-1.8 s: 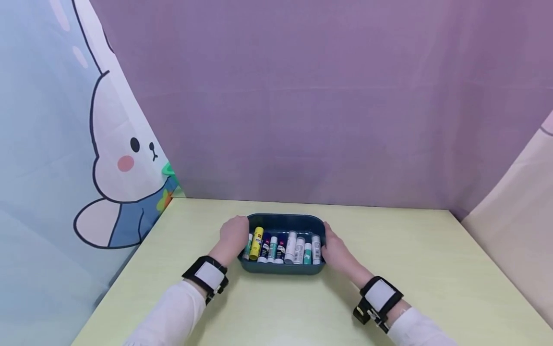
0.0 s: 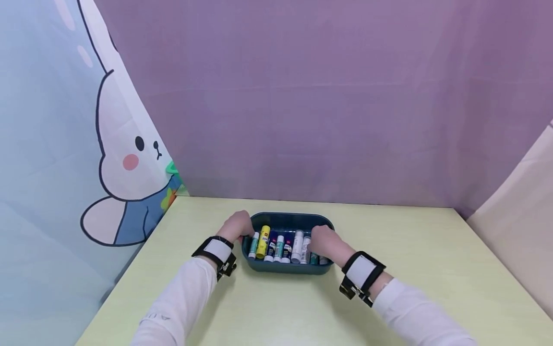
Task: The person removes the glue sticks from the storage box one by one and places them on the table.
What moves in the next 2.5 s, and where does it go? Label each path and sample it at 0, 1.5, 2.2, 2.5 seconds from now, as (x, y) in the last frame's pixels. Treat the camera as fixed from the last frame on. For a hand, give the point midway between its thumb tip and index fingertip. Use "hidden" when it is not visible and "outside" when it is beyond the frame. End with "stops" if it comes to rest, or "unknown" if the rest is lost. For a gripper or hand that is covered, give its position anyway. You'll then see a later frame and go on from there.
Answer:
white glue stick: (323, 259) hidden (322, 245) (331, 227)
right hand: (311, 248) (311, 239) (309, 229) (318, 214)

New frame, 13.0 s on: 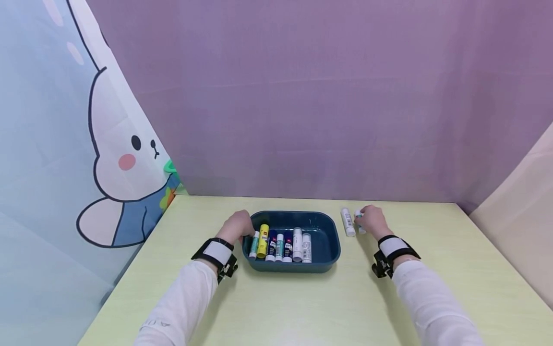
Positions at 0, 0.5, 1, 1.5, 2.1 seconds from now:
right hand: (358, 217) (357, 219) (357, 220) (358, 219) (357, 188)

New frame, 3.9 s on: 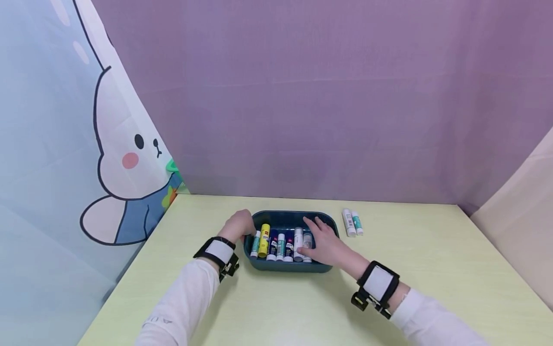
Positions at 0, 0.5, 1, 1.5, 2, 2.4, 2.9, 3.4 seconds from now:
white glue stick: (308, 246) (307, 245) (307, 245) (307, 245) (308, 245) (312, 244) (322, 228) (343, 211)
right hand: (300, 233) (302, 240) (305, 243) (306, 243) (306, 243) (307, 235) (316, 217) (336, 203)

